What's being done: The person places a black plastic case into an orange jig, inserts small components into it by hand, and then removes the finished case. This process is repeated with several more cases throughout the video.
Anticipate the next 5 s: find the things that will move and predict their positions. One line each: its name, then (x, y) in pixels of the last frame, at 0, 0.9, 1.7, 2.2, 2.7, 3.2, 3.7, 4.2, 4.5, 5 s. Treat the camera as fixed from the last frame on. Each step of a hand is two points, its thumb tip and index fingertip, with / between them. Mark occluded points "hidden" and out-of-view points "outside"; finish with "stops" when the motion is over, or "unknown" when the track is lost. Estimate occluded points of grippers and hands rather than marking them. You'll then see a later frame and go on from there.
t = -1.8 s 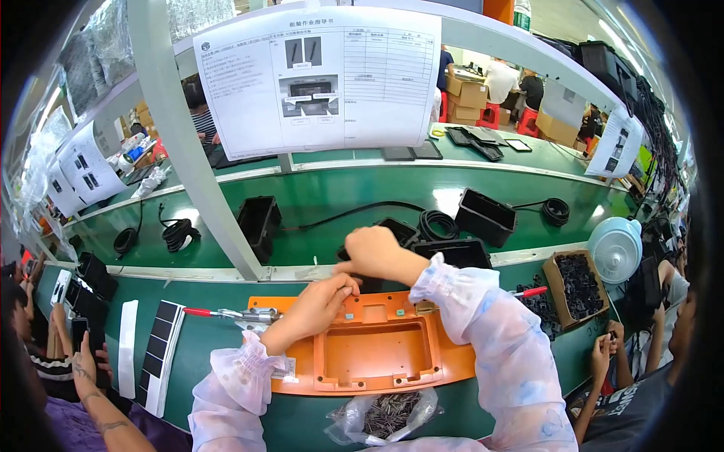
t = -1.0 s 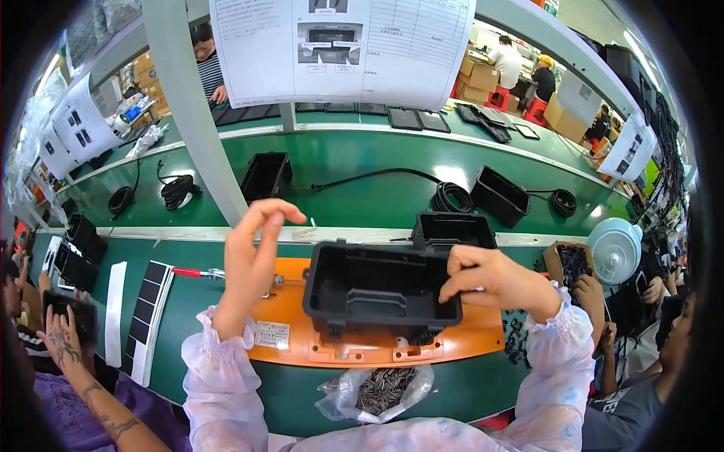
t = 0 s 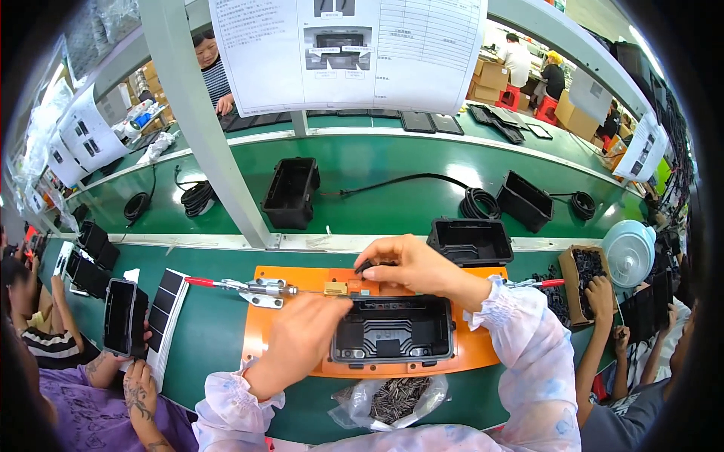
black plastic case: (292, 192) (292, 192) (292, 192) (292, 192) (321, 204) (358, 238) stops
small black latch clip: (363, 268) (358, 261) (351, 277) stops
small black latch clip: (387, 264) (382, 254) (366, 265) hidden hidden hidden (436, 275) (429, 275) (430, 276) (426, 288)
left hand: (339, 322)/(349, 307) (321, 300)/(332, 291) (328, 309)/(342, 291) (336, 313)/(359, 294) (323, 307)/(342, 291) (336, 308)/(353, 290) (352, 306)/(369, 291) (372, 308)/(384, 300) stops
right hand: (364, 277)/(354, 269) (365, 268)/(353, 267) (349, 288)/(342, 278) (351, 217)/(350, 207) (369, 214)/(366, 213) (411, 239)/(400, 236) (435, 274)/(421, 260) (433, 275)/(426, 270) (433, 291)/(428, 282) (422, 290)/(420, 285)

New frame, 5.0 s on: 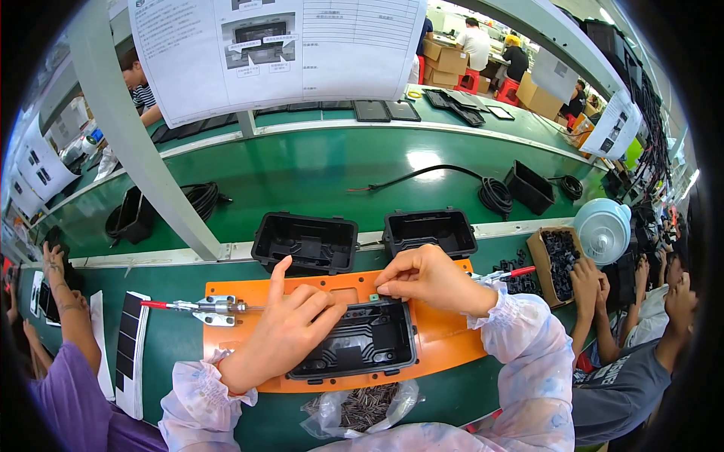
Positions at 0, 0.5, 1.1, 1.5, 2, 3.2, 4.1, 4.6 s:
left hand: (325, 318)/(342, 304) (353, 315)/(372, 297) (350, 309)/(380, 298) (209, 278)/(213, 271) (281, 308)/(285, 302) (340, 309)/(358, 292) (372, 320)/(382, 298) (374, 324)/(388, 299)
right hand: (381, 292)/(378, 287) (380, 288)/(377, 284) (386, 281)/(378, 271) (392, 313)/(380, 296) (408, 333)/(389, 307) (363, 426)/(362, 417) (406, 305)/(402, 292) (547, 268)/(565, 259)

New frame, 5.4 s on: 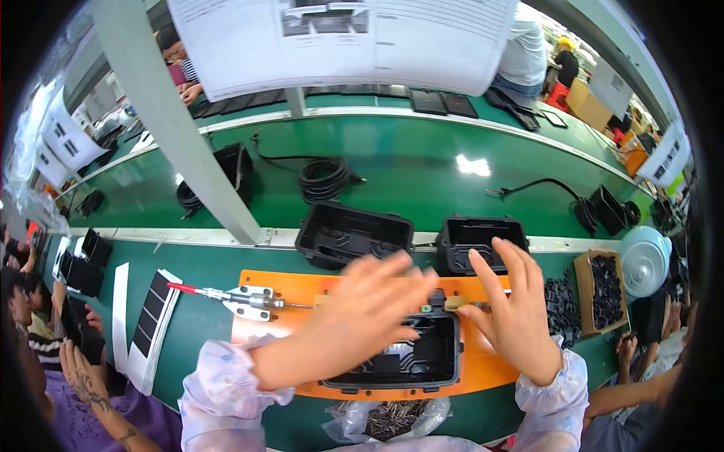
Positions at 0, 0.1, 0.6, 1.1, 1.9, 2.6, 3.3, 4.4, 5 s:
black plastic case: (233, 172) (233, 172) (233, 172) (233, 172) (233, 172) (233, 172) (233, 172) (300, 172) (322, 169)
red-handled toggle clamp: (226, 296) (226, 296) (234, 298) (228, 296) (259, 300) (260, 297) (232, 294) (254, 299) (254, 299)
red-handled toggle clamp: (507, 303) (513, 295) (513, 295) (513, 295) (513, 295) (531, 304) (536, 304) stops
left hand: (404, 334)/(425, 289) (322, 274)/(313, 211) (163, 272)/(169, 260) (154, 268)/(160, 246) (290, 303)/(297, 271) (243, 279)/(246, 264) (183, 261)/(179, 240) (291, 180)/(289, 172) (294, 212)/(296, 198)
right hand: (478, 289)/(480, 257) (448, 306)/(446, 265) (374, 334)/(357, 309) (381, 330)/(360, 309) (378, 333)/(359, 305) (505, 285)/(507, 262) (599, 272)/(594, 269) (392, 397)/(386, 375) (396, 397)/(389, 374)

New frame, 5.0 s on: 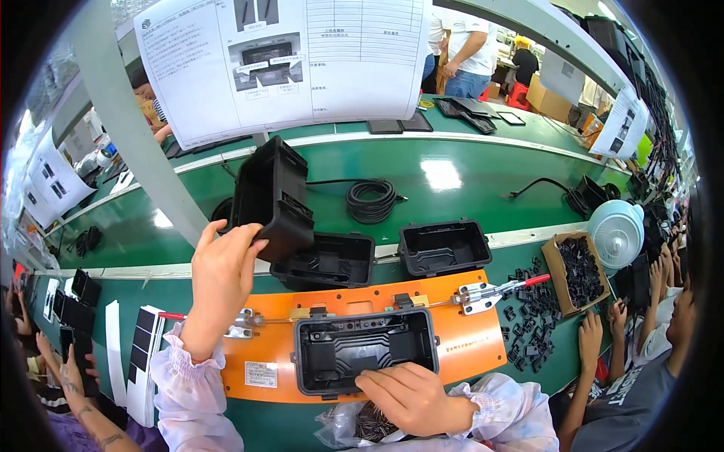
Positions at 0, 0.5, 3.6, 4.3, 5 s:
black plastic case: (365, 353) (455, 217) (506, 185) stops
black plastic case: (274, 201) (283, 268) (356, 353) (367, 352) (367, 352)
left hand: (256, 241)/(256, 229) (269, 328)/(268, 315) (293, 341)/(298, 315) (379, 316)/(403, 298) (379, 316)/(408, 298)
right hand: (375, 399)/(363, 377) (489, 240)/(487, 226) (321, 323)/(313, 309) (386, 423)/(382, 414) (429, 318)/(422, 301)

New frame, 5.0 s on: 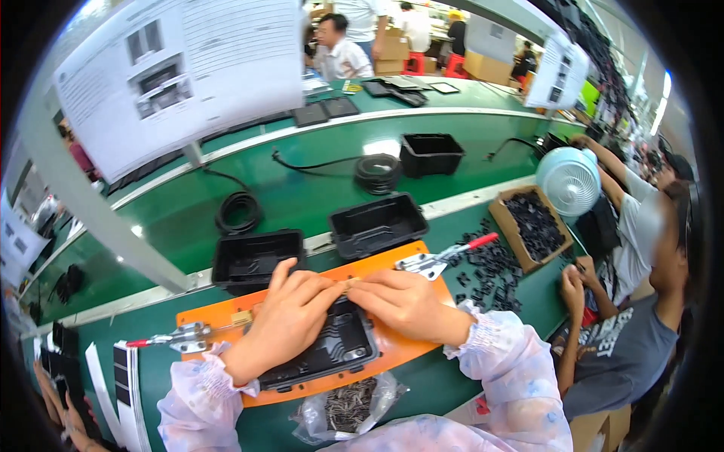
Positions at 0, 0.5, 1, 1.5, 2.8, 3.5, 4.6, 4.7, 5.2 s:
small black latch clip: hidden hidden hidden hidden (275, 293) (283, 303) (282, 307) (284, 303) (333, 268)
left hand: (318, 307)/(343, 285) (316, 313)/(341, 290) (306, 317)/(337, 295) (264, 308)/(283, 283) (237, 337)/(250, 317) (234, 339)/(247, 317) (257, 350)/(262, 323) (259, 348)/(266, 321) (252, 345)/(260, 321)
right hand: (371, 300)/(357, 285) (388, 316)/(382, 294) (453, 269)/(457, 264) (446, 269)/(455, 257) (259, 307)/(250, 304) (259, 300)/(253, 298) (288, 289)/(286, 274) (294, 307)/(289, 286) (343, 270)/(330, 265)

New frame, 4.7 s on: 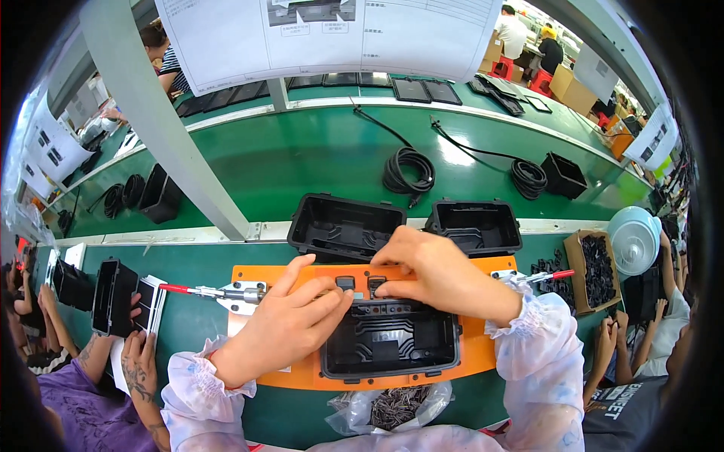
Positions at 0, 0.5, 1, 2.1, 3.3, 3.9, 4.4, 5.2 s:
red-handled toggle clamp: (532, 278) (532, 278) (532, 278) (518, 283) (502, 282) stops
small black latch clip: (377, 284) (438, 261) (429, 280) stops
left hand: (329, 324)/(347, 297) (321, 318)/(341, 295) (382, 322)/(404, 296) (393, 317)/(430, 299) (169, 284)/(152, 272) (138, 272)/(146, 252) (132, 275)/(141, 259) (132, 272)/(141, 254)
right hand: (382, 289)/(382, 265) (443, 265)/(431, 256) (431, 286)/(419, 274) (591, 254)/(582, 240) (374, 325)/(350, 299) (373, 318)/(350, 300) (369, 325)/(352, 291) (369, 326)/(348, 299)

